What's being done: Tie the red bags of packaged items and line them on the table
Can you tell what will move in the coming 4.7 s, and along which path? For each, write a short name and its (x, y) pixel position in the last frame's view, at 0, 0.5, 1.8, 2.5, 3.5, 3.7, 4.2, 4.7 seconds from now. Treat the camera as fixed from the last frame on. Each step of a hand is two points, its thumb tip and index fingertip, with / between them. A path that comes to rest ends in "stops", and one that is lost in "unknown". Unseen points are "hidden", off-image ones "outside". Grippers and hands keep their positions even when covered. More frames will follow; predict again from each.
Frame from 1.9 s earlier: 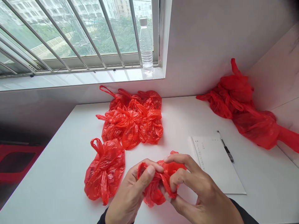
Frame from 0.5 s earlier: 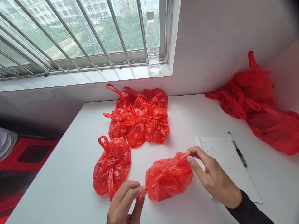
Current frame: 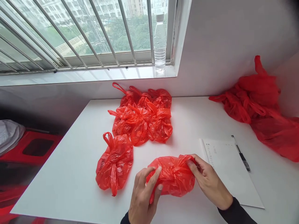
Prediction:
red plastic bag of packaged items: (172, 175) (170, 175) (142, 165) (139, 162) (138, 160) stops
red plastic bag of small red packets: (160, 126) (160, 126) (160, 126) (160, 126) (160, 126) (167, 134) (176, 148) (179, 154)
left hand: (156, 185)/(161, 169) (150, 190)/(153, 172) (146, 169)/(147, 155) (147, 163)/(150, 148) (154, 154)/(154, 142) (160, 143)/(158, 133) (168, 153)/(174, 155) (170, 159)/(174, 152)
right hand: (188, 160)/(186, 168) (193, 155)/(186, 159) (159, 164)/(155, 151) (158, 159)/(153, 149) (172, 146)/(168, 138) (174, 159)/(169, 152) (185, 149)/(178, 139) (191, 152)/(189, 145)

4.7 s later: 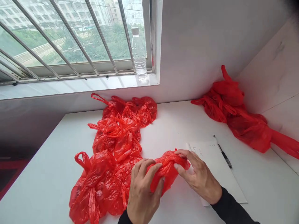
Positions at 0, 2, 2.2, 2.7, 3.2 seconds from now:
red plastic bag of small red packets: (167, 170) (169, 172) (168, 173) (165, 183) (168, 183)
left hand: (158, 177)/(162, 167) (177, 202)/(172, 195) (180, 208)/(180, 192) (148, 183)/(150, 187) (150, 182)/(153, 193)

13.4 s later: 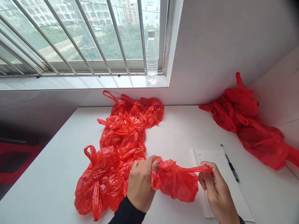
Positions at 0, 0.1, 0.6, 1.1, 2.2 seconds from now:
red plastic bag of small red packets: (177, 180) (174, 169) (157, 145) (154, 143) (152, 143)
knotted red plastic bag: (133, 141) (133, 141) (133, 141) (133, 141) (124, 129)
left hand: (154, 162)/(158, 158) (151, 148)/(153, 147) (151, 154)/(156, 136) (149, 143)/(147, 130) (111, 119)/(113, 119)
right hand: (203, 170)/(196, 172) (202, 171)/(194, 172) (162, 164)/(159, 155) (159, 164)/(155, 154) (160, 164)/(155, 153)

